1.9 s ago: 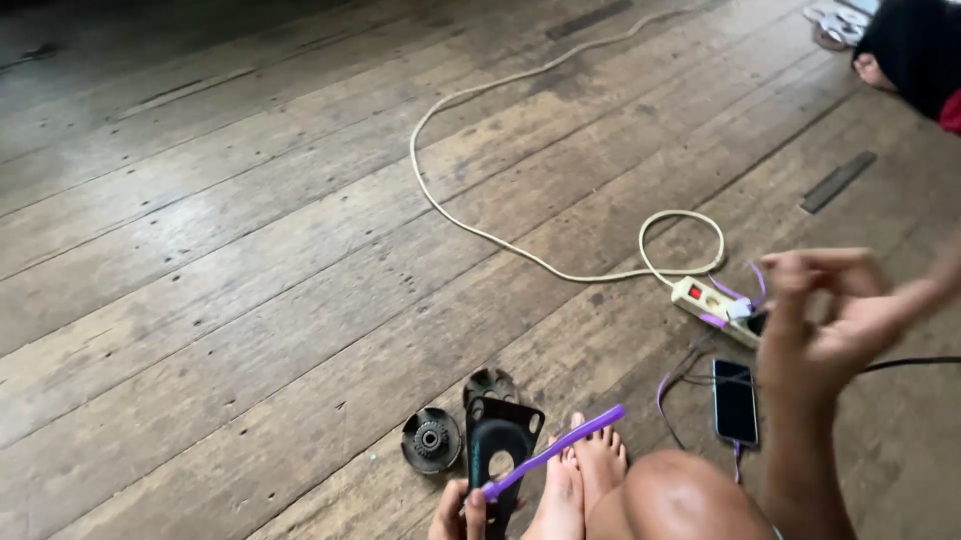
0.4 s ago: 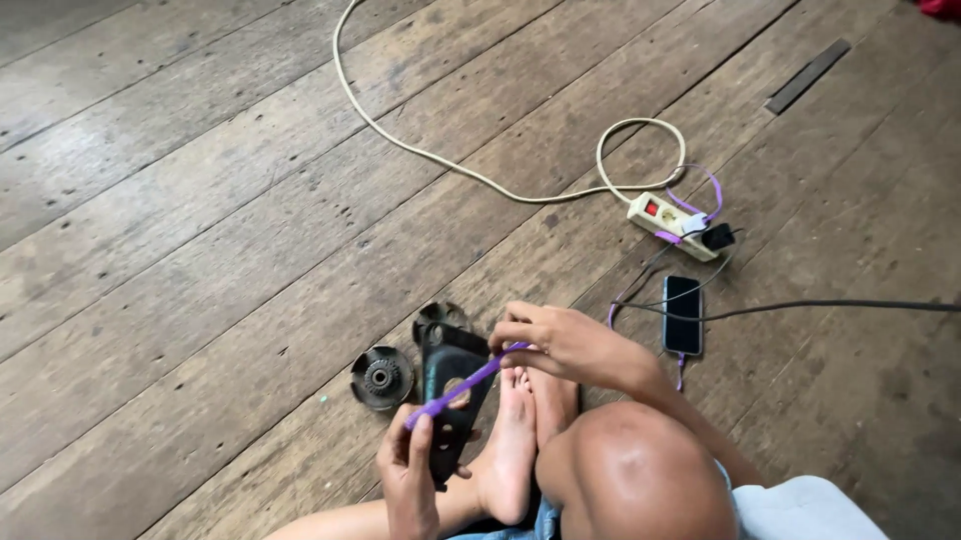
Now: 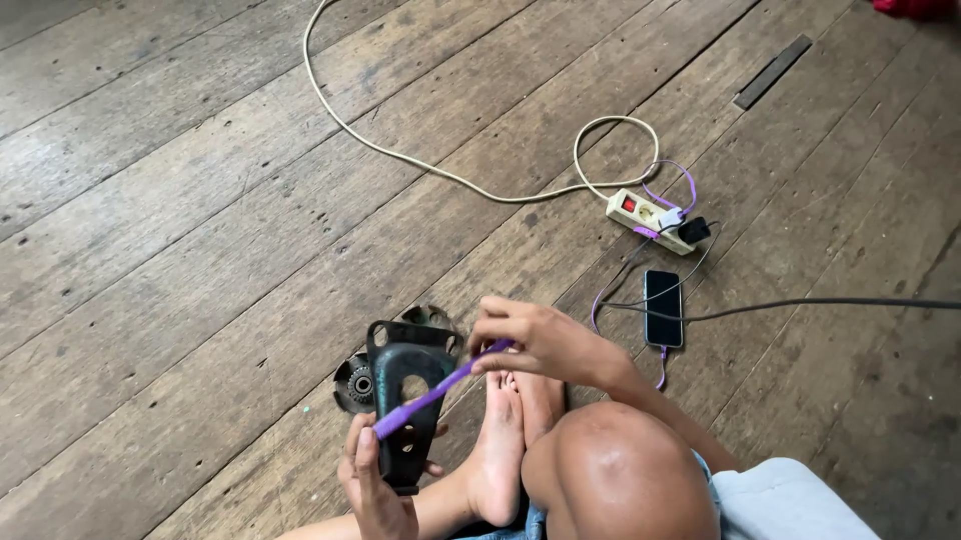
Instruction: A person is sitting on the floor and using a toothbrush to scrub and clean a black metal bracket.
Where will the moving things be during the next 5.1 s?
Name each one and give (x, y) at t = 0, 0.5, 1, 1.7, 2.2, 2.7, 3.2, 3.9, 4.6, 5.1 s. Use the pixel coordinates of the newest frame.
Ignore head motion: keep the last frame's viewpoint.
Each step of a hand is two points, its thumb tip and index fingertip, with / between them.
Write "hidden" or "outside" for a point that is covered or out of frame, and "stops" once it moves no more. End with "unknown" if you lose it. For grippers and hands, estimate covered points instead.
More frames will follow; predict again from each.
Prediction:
black triangular metal bracket: (410, 399) (410, 393) (433, 379) (452, 382) (450, 397) (436, 386) (427, 383) (283, 314) (325, 361) (336, 374)
purple toothbrush: (441, 388) (459, 334) (495, 326) (488, 387) (490, 381) (480, 361) (541, 214) (446, 386) (563, 244) (516, 258)
left hand: (366, 432)/(393, 415) (355, 437)/(395, 405) (360, 425)/(415, 386) (394, 414)/(436, 395) (415, 424)/(437, 417) (404, 413)/(425, 402) (391, 406)/(412, 404) (305, 356)/(300, 339) unknown
right hand: (478, 370)/(480, 350) (488, 346)/(494, 301) (509, 338)/(528, 280) (505, 340)/(511, 319) (503, 337)/(509, 316) (496, 333)/(497, 323) (554, 278)/(549, 245) (480, 385)/(453, 369) (542, 295)/(552, 255) (533, 290)/(523, 277)

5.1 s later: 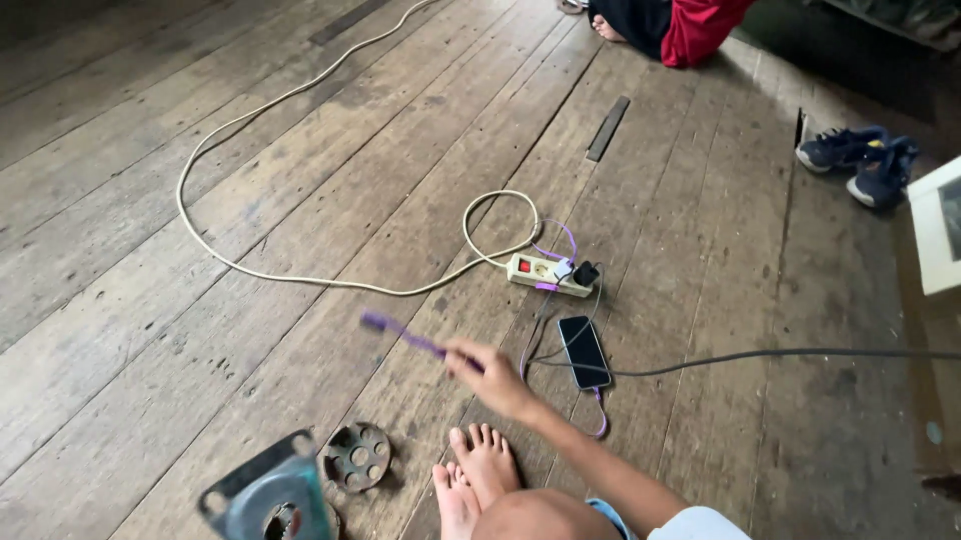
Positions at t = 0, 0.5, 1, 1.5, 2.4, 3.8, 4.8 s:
black triangular metal bracket: (278, 510) (275, 504) (317, 491) (299, 492) (320, 484) (333, 470) (353, 441)
purple toothbrush: (420, 342) (346, 501) (341, 530) (358, 497) (355, 431) (366, 472) (413, 418)
left hand: (431, 463)/(449, 455) outside outside/(307, 521) outside/(299, 514) outside/(310, 492) outside/(318, 492) outside/(347, 476)
right hand: (442, 368)/(432, 358) (385, 463)/(364, 447) (391, 485)/(378, 479) (399, 466)/(381, 463) (395, 436)/(381, 423) (414, 415)/(402, 410) (442, 362)/(437, 361)

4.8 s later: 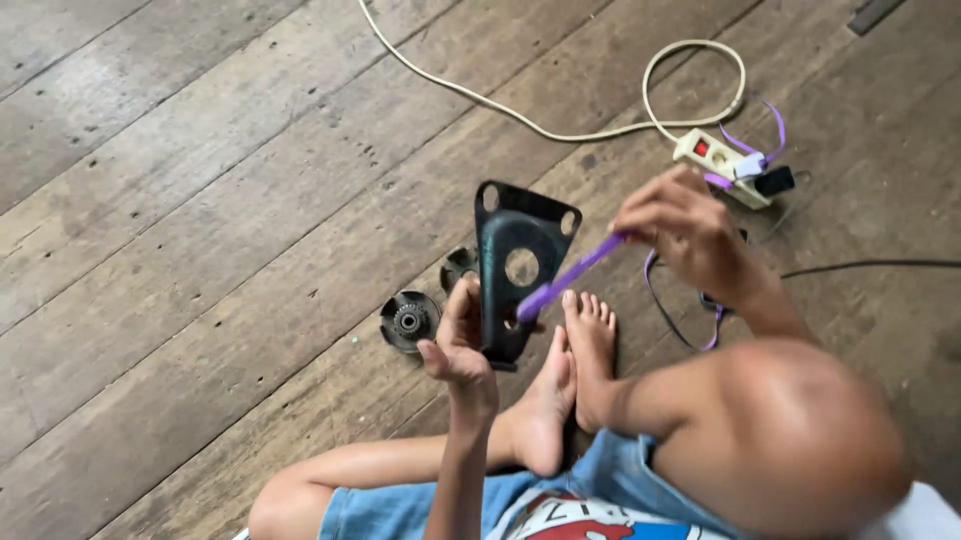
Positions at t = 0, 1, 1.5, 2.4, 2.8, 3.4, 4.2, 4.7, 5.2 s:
black triangular metal bracket: (518, 273) (483, 262) (493, 287) (488, 326) (496, 328) (507, 320) (478, 316) (485, 320) (506, 325)
purple toothbrush: (571, 274) (566, 219) (535, 231) (532, 263) (562, 264) (551, 262) (502, 326) (591, 241) (566, 218)
left hand: (408, 347)/(497, 302) (444, 289)/(477, 296) (507, 322)/(486, 317) (502, 368)/(479, 353) (512, 376)/(488, 354) (515, 366)/(497, 343) (495, 360)/(476, 343) (501, 364)/(481, 350) (475, 350)/(486, 336)
right hand: (623, 229)/(618, 227) (584, 229)/(594, 224) (559, 235)/(567, 231) (568, 265)/(577, 252) (588, 265)/(596, 253) (573, 264)/(579, 253) (539, 297)/(543, 288) (578, 279)/(560, 250) (545, 267)/(540, 285)

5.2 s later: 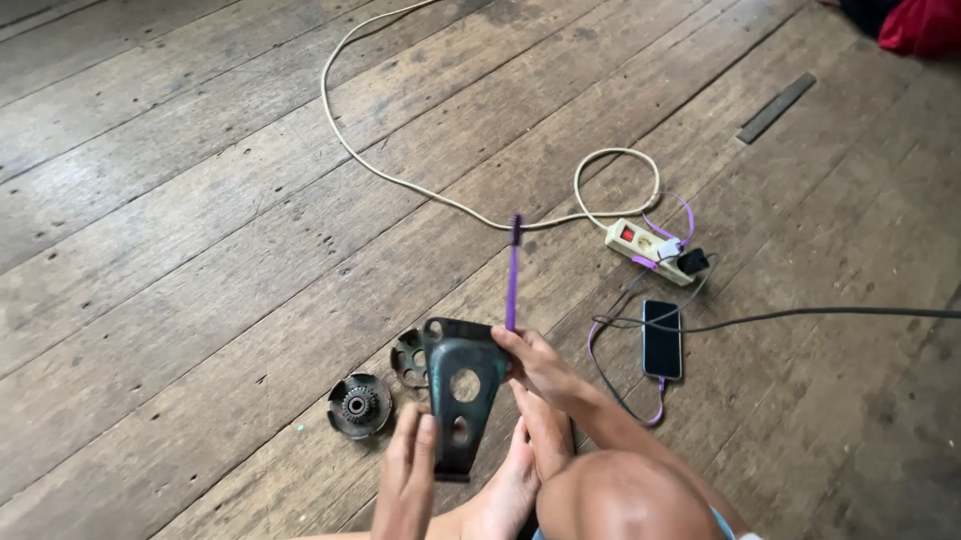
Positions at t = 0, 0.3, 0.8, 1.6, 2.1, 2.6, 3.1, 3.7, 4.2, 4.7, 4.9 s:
black triangular metal bracket: (463, 395) (457, 367) (478, 351) (487, 378) (454, 401) (381, 399) (391, 411) (415, 393) stops
purple toothbrush: (512, 285) (506, 286) (521, 269) (523, 291) (486, 261) (460, 361) (449, 411) (456, 431) (480, 320) (455, 399) (480, 322)
left hand: (431, 424)/(442, 408) (517, 420)/(550, 398) (521, 533)/(580, 493) (411, 449)/(387, 390) (470, 460)/(417, 400) (403, 463)/(353, 405) (403, 518)/(353, 420) (424, 499)/(379, 398) (439, 486)/(382, 389) (435, 493)/(371, 393) (436, 497)/(374, 394)
right hand: (497, 333)/(493, 351) (495, 317)/(497, 338) (508, 302)/(513, 328) (512, 320)/(512, 341) (498, 311)/(489, 347) (521, 389)/(496, 368) (519, 423)/(488, 413) (522, 396)/(495, 392) (514, 341)/(497, 336) (508, 358)/(490, 358) (512, 341)/(499, 337)

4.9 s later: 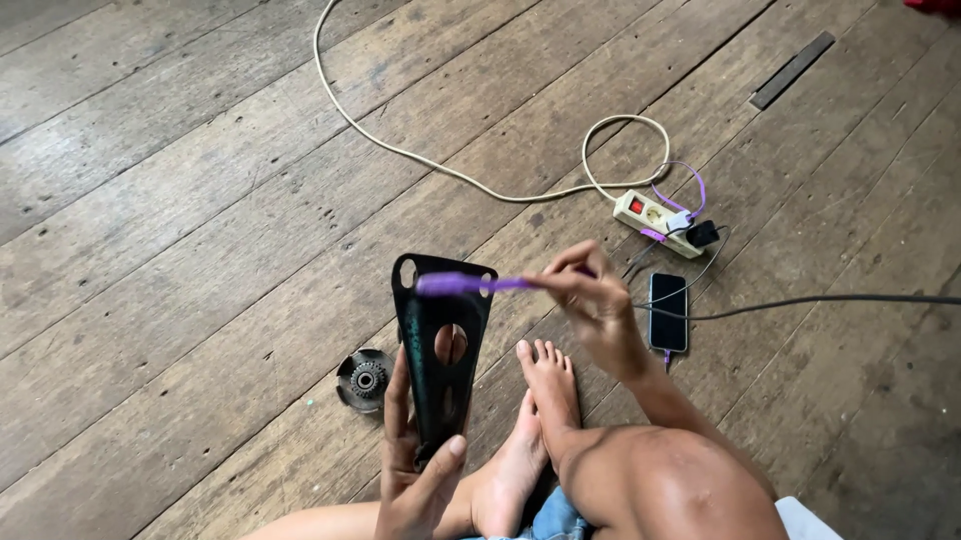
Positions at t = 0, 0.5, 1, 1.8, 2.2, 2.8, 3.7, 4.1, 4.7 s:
black triangular metal bracket: (443, 351) (447, 347) (440, 358) (432, 354) (428, 348) (428, 334) (429, 338) (420, 344) (422, 345)
purple toothbrush: (503, 283) (482, 356) (492, 321) (467, 356) (482, 301) (467, 352) (463, 373) (471, 324) (458, 354)
left hand: (465, 446)/(404, 351) (471, 443)/(412, 349) (470, 449)/(407, 355) (460, 448)/(397, 354) (451, 444)/(390, 349) (451, 424)/(386, 336) (453, 436)/(389, 341) (443, 439)/(384, 345) (441, 435)/(385, 347)
right hand: (534, 303)/(523, 299) (533, 322)/(517, 330) (530, 318)/(517, 320) (516, 334)/(500, 337) (519, 321)/(502, 315) (523, 325)/(498, 326) (510, 324)/(494, 323) (510, 315)/(491, 311) (509, 326)/(486, 325)

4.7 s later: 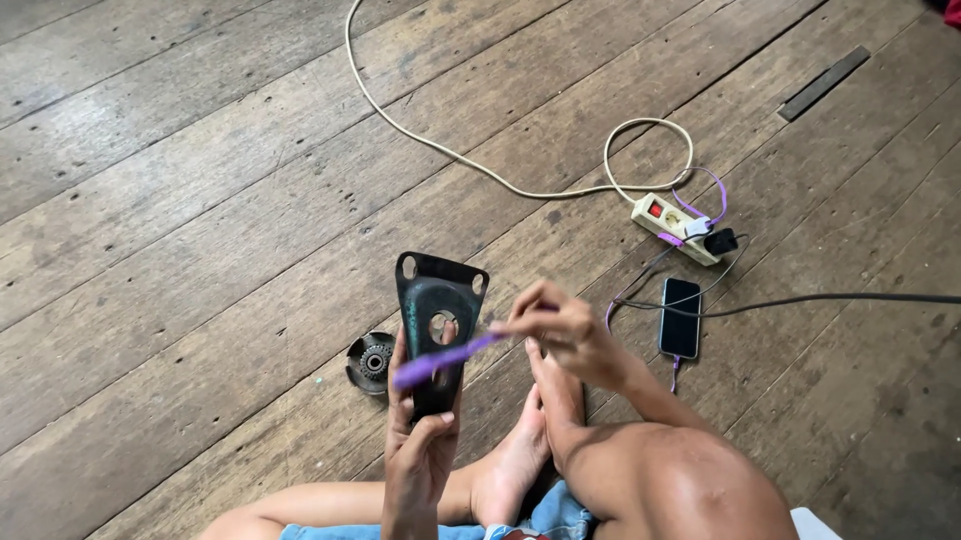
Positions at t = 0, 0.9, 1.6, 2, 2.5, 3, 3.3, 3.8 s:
black triangular metal bracket: (438, 334) (458, 323) (448, 325) stops
purple toothbrush: (473, 347) (480, 353) (492, 315) (514, 279) (486, 348) (518, 272) (491, 308) (479, 328)
left hand: (453, 425)/(402, 335) (471, 416)/(418, 322) (462, 421)/(410, 324) (461, 423)/(410, 325) (466, 423)/(409, 323) (462, 423)/(414, 327) stops
right hand: (525, 322)/(503, 319) (531, 319)/(516, 314) (535, 309)/(519, 305) (543, 302)/(528, 295) (535, 317)/(521, 313) (556, 303)/(538, 289) (541, 322)/(519, 309) (532, 329)/(507, 316)

